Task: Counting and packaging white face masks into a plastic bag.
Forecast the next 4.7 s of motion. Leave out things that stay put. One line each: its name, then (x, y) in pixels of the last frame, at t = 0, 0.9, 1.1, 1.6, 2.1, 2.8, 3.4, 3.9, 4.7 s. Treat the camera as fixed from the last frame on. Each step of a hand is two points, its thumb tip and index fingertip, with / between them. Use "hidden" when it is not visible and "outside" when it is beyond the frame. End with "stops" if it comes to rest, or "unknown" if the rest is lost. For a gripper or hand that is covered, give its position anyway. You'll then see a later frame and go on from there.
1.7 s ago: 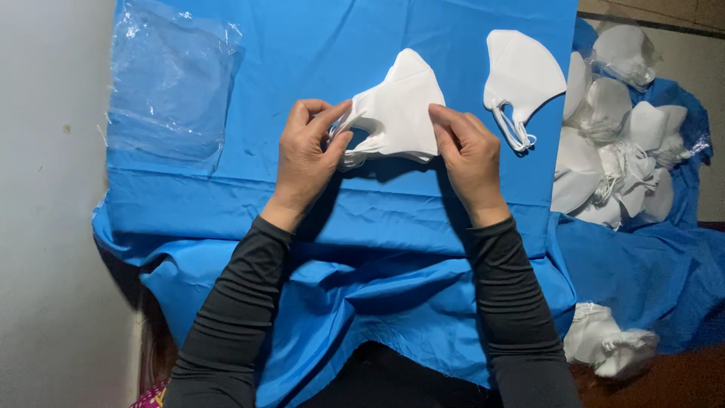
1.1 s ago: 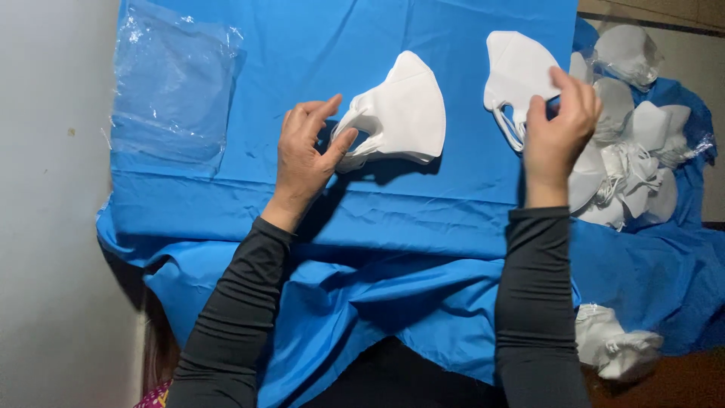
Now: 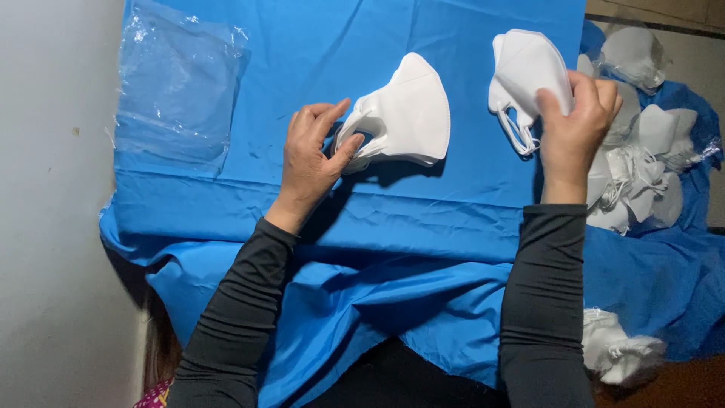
stack of white face masks: (406, 117) (399, 145) (401, 135) (406, 126) (407, 121) (408, 120) (407, 121) (407, 120) (398, 130)
white face mask: (532, 74) (412, 104) (409, 109) (408, 113) (411, 112) (411, 111) (411, 111) (411, 110) hidden
white face mask: hidden (526, 79) (526, 79) (526, 79) (525, 77) (525, 78) (529, 81) (522, 88) (425, 105)
left hand: (359, 136)/(348, 103) (344, 120)/(337, 84) (351, 124)/(348, 95) (350, 132)/(356, 107) (358, 133)/(351, 103) (359, 133)/(351, 104) (360, 134)/(351, 103) (361, 134)/(351, 102) (353, 127)/(342, 87)
right hand: (545, 94)/(562, 79) (455, 129)/(476, 92) (450, 131)/(459, 97) (439, 134)/(432, 113) (545, 101)/(563, 69) (528, 103)/(576, 57) (564, 90)/(567, 75) (558, 97)/(561, 87) (467, 116)/(485, 90)

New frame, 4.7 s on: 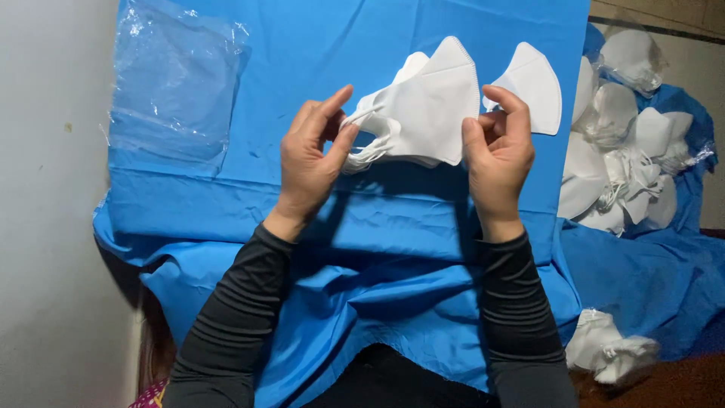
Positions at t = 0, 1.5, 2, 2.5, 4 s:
stack of white face masks: (402, 130) (410, 120) (399, 116) (408, 124) (440, 139)
white face mask: (431, 107) (417, 111) hidden hidden hidden
white face mask: (530, 91) (515, 94) (441, 111) (418, 112) hidden
left hand: (355, 127)/(345, 86) (365, 136)/(353, 98) (373, 148)/(352, 84) (358, 124)/(350, 91) (407, 161)/(413, 122)
right hand: (471, 117)/(489, 91) (552, 99)/(549, 96) (477, 134)/(483, 99) (452, 125)/(465, 88) (432, 171)/(482, 116)

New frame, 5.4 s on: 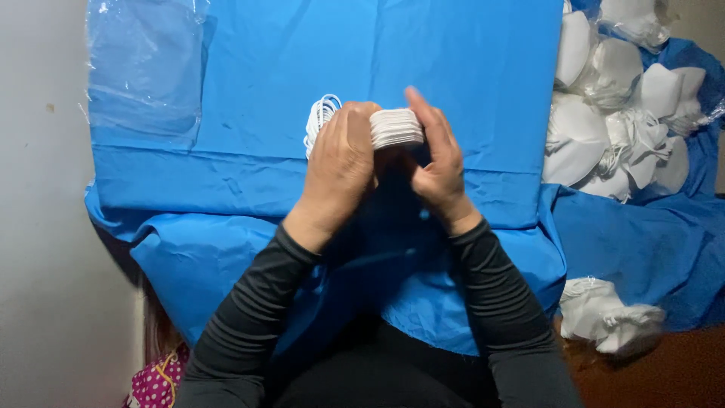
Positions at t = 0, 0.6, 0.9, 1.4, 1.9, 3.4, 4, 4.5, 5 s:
stack of white face masks: (387, 127) (377, 139) (374, 143) (375, 145) (361, 164) (364, 138) (352, 136) (347, 119) (357, 112)
clear plastic bag: (147, 66) (147, 66) (147, 66) (159, 76) (343, 66) (355, 62) (343, 67) (351, 72) (363, 75)
left hand: (385, 140)/(379, 113) (338, 180)/(323, 139) (288, 173)/(277, 132) (125, 84)/(125, 58) (348, 102)/(348, 98) (355, 124)/(295, 67) (338, 128)/(328, 108) (321, 115)/(325, 109) (319, 129)/(322, 115)
right hand: (390, 147)/(414, 91) (396, 137)/(433, 75) (394, 141)/(432, 76) (396, 144)/(426, 83) (387, 160)/(402, 92) (385, 141)/(385, 111) (373, 168)/(362, 110) (397, 125)/(375, 99) (397, 123)/(372, 98)

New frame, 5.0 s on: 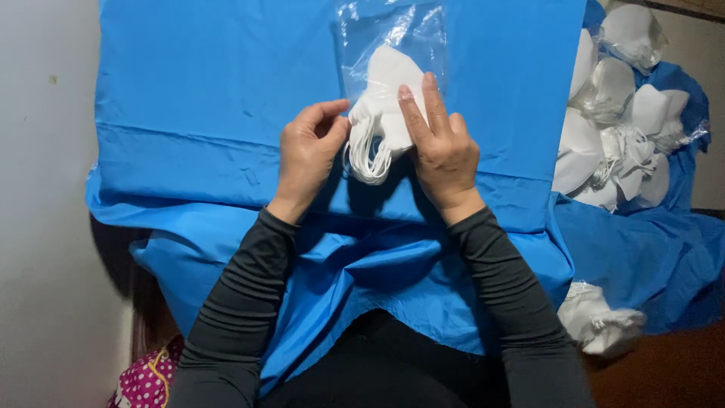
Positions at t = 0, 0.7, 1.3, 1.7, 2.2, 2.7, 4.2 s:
stack of white face masks: (385, 104) (389, 71) (379, 46) (381, 48) (382, 56) (385, 52) (381, 58)
clear plastic bag: (392, 68) (383, 62) (373, 57) (372, 59) (373, 67) stops
left hand: (344, 119)/(347, 105) (346, 134)/(354, 112) (342, 140)/(353, 119) (364, 131)/(368, 120) (379, 145)/(373, 115) (347, 113)/(365, 86) (358, 133)/(353, 113)
right hand: (423, 119)/(403, 91) (402, 101)/(368, 66) (399, 84)/(358, 29) (397, 108)/(395, 71) (393, 144)/(412, 96) (421, 147)/(405, 108) (420, 130)/(422, 128)

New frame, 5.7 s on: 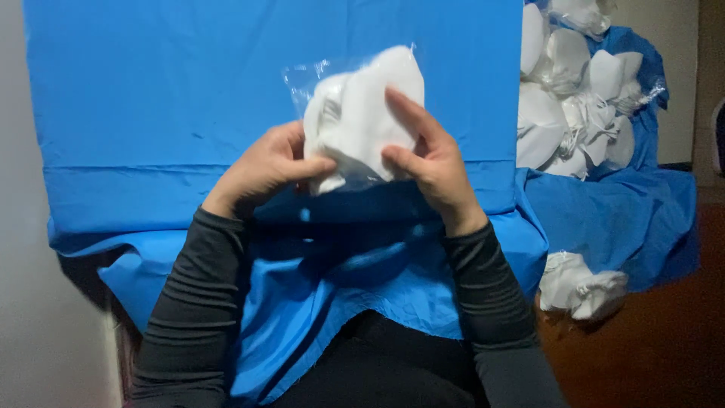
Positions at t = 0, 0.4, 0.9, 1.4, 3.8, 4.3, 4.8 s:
stack of white face masks: (362, 119) (610, 214) (586, 297) stops
clear plastic bag: (357, 117) (606, 211) (586, 295) stops
stack of white face masks: (532, 39) (532, 39) (532, 39) (532, 39) (357, 146) (359, 150) (356, 144)
left hand: (334, 166)/(335, 147) (307, 120)/(312, 97) (286, 107)/(292, 93) (287, 99)/(295, 91) (304, 105)/(276, 51) (303, 105)/(275, 51) (299, 101)/(274, 51)
right hand: (383, 149)/(392, 95) (618, 231)/(664, 205) (596, 277)/(620, 255) (523, 90)/(544, 78) unknown

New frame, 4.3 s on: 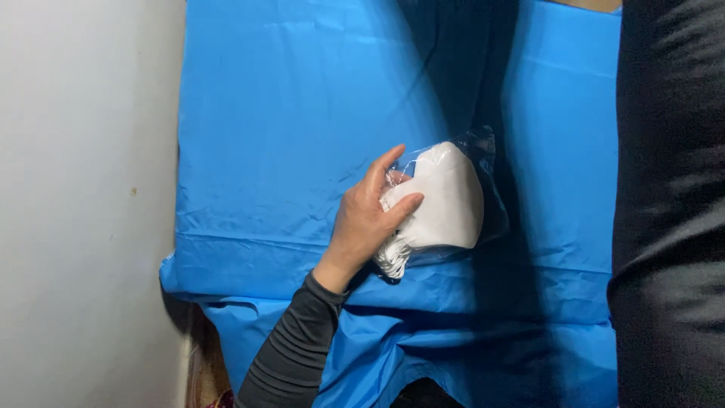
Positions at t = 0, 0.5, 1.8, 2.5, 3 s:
stack of white face masks: (434, 206) (433, 202) (450, 187) (465, 189) (428, 215)
clear plastic bag: (446, 195) (448, 199) (499, 196) (578, 214) hidden
left hand: (420, 197)/(402, 144) (419, 195)/(403, 147) (439, 248)/(448, 230) (559, 222)/(559, 223) (331, 158)/(333, 134)

